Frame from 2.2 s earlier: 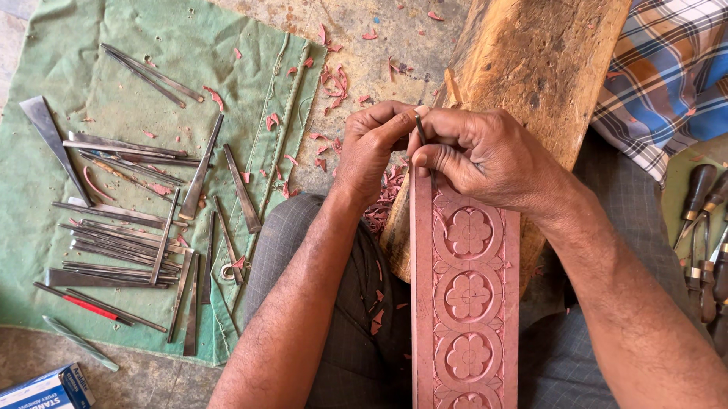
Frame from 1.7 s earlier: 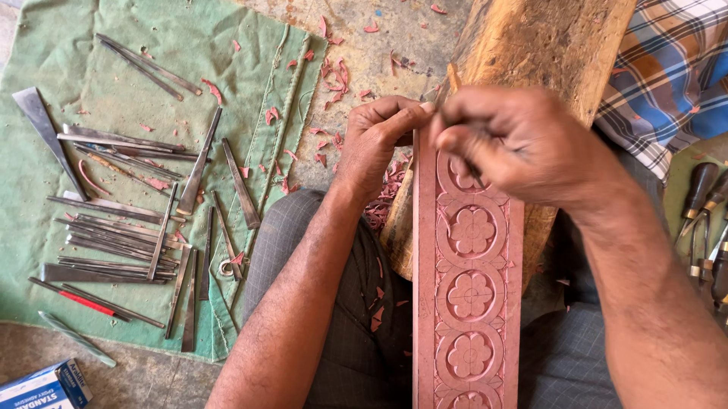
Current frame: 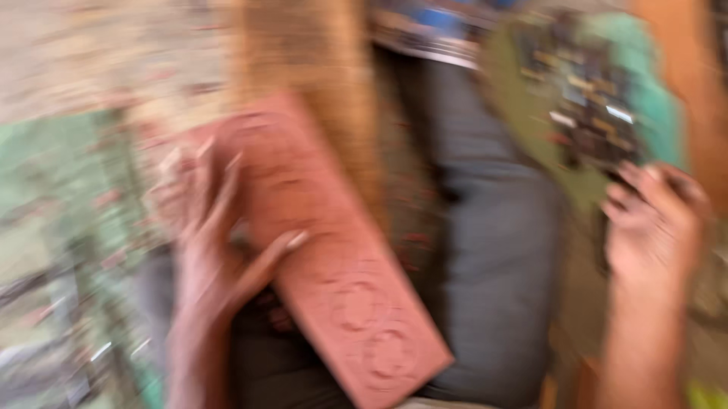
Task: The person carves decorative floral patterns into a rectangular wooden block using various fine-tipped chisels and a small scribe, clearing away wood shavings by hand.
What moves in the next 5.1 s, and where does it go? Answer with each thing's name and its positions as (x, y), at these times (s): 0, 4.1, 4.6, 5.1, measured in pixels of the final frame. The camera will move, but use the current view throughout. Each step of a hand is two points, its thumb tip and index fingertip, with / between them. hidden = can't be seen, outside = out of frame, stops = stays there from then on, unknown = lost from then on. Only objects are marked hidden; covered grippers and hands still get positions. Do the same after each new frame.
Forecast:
pink carved wooden block: (318, 252) hidden (319, 276) (311, 293)
thin dark metal chisel: (637, 182) (565, 242) hidden hidden
right hand: (646, 176)/(654, 178) (588, 248)/(593, 250) (579, 239)/(584, 242) unknown

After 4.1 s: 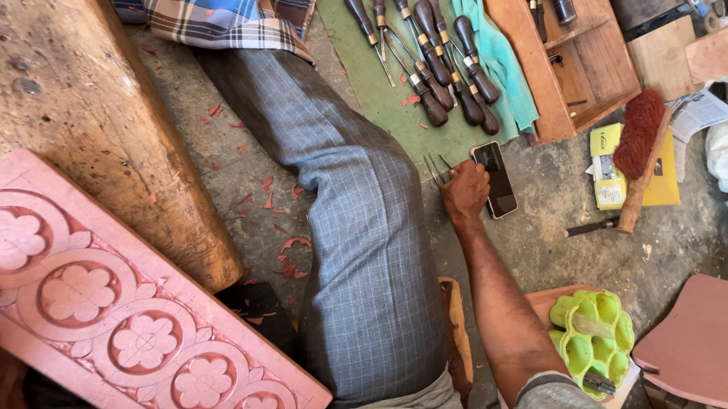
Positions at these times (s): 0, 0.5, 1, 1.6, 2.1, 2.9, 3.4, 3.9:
pink carved wooden block: hidden (176, 319) (134, 364) (108, 370) (115, 366) (120, 360) (120, 364) (120, 367)
slim fine-tipped steel chisel: (450, 168) hidden hidden (103, 298) (108, 268) (107, 278) (100, 297) (95, 292)

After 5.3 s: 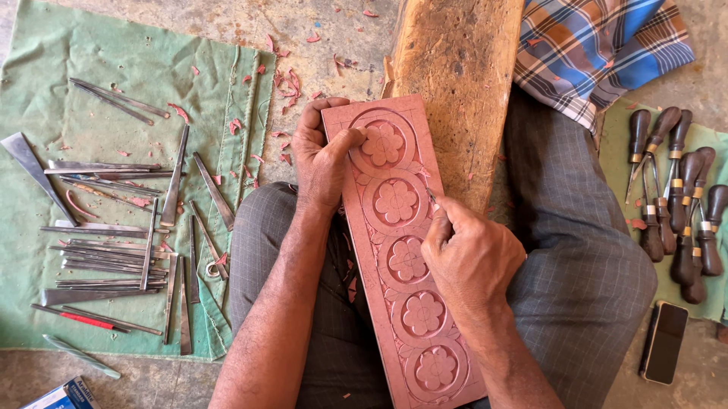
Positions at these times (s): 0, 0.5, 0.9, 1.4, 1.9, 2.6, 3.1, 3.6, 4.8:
pink carved wooden block: (406, 259) (408, 260) (408, 260) (408, 260) (409, 259) (436, 215) stops
slim fine-tipped steel chisel: (440, 210) (440, 203) (441, 210) (444, 192) (444, 207) (401, 218) (382, 220) (372, 211) (376, 215)
left hand: (358, 131)/(344, 103) (360, 133)/(348, 106) (359, 134)/(345, 107) (359, 133)/(345, 106) (362, 134)/(348, 107) (311, 126)/(306, 122) (298, 129)/(315, 108) stops
right hand: (442, 208)/(441, 198) (439, 197)/(439, 190) (440, 205)/(441, 197) (448, 197)/(451, 185) (442, 207)/(442, 197) (401, 220)/(401, 207) (386, 220)/(385, 212) (373, 210)/(373, 203) (381, 216)/(374, 205)

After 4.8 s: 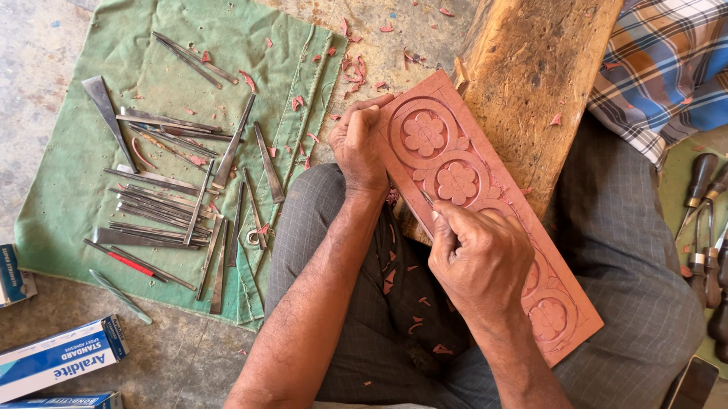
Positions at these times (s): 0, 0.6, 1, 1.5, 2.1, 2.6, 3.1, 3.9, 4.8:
pink carved wooden block: (487, 223) (487, 223) (486, 223) (488, 221) (487, 221) (486, 222) (487, 220) (486, 224) (497, 211)
slim fine-tipped steel chisel: (438, 212) (443, 208) (438, 213) (441, 202) (435, 209) (444, 206) (437, 201) (460, 197) (530, 242)
left hand: (369, 114)/(388, 101) (367, 114)/(386, 100) (365, 114)/(386, 100) (366, 114)/(385, 101) (366, 114)/(385, 102) (367, 113)/(386, 101) (368, 113)/(387, 101) (368, 113)/(386, 100) (430, 138)/(425, 126)
right hand: (443, 214)/(438, 202) (446, 213)/(446, 202) (443, 217)/(437, 207) (441, 210)/(442, 199) (437, 210)/(433, 203) (447, 211)/(445, 200) (439, 202)/(436, 193) (464, 192)/(458, 177) (547, 238)/(545, 231)

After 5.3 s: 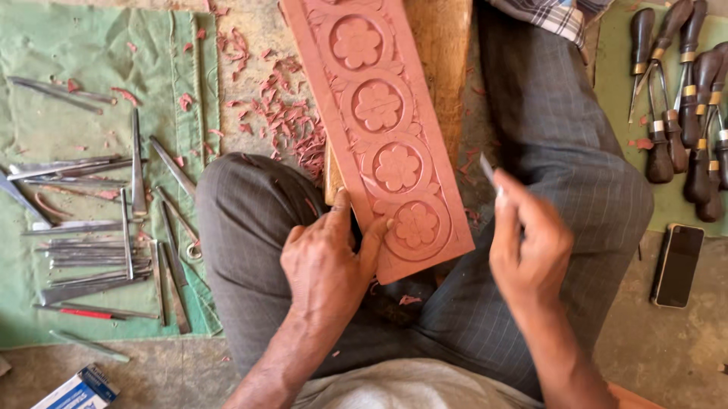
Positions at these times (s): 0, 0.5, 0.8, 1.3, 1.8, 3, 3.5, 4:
slim fine-tipped steel chisel: (494, 180) (455, 206) (457, 205) (449, 202) (458, 203) (454, 198) (482, 195) (440, 237)
left hand: (382, 221)/(343, 191) (345, 44)/outside (344, 50)/outside (345, 51)/outside (341, 49)/outside (341, 46)/outside (339, 51)/(283, 15) (329, 51)/(250, 21)
right hand: (505, 194)/(503, 176) (453, 210)/(458, 201) (456, 208)/(459, 198) (449, 205)/(451, 191) (462, 217)/(461, 198) (464, 213)/(453, 200) (491, 203)/(487, 180) (440, 246)/(442, 231)

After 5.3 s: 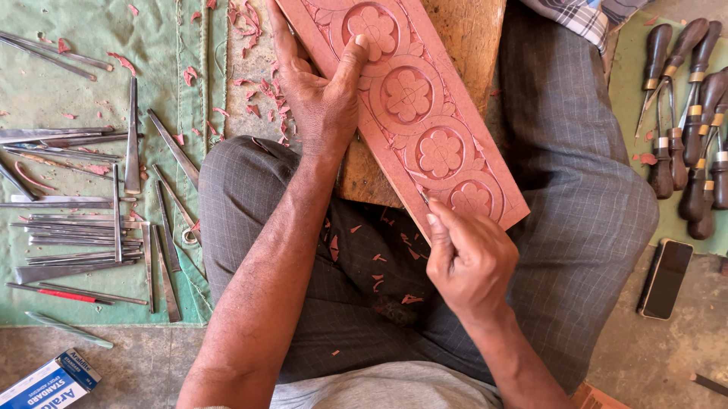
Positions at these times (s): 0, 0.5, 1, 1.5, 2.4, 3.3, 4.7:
pink carved wooden block: (406, 94) (409, 92) (412, 93) (399, 109) (397, 109) (407, 120) (413, 118)
slim fine-tipped steel chisel: (432, 207) (446, 213) (473, 204) (509, 196) (511, 194) (446, 206) (458, 199)
left hand: (359, 44)/outside (363, 40)/outside (366, 37)/outside (424, 227)/(423, 160) (413, 108)/(423, 97) (334, 54)/(267, 26) (358, 79)/(250, 58)
right hand: (434, 214)/(435, 201) (452, 228)/(447, 208) (476, 209)/(471, 190) (512, 205)/(513, 184) (517, 205)/(518, 189) (445, 209)/(452, 199) (457, 207)/(460, 193)

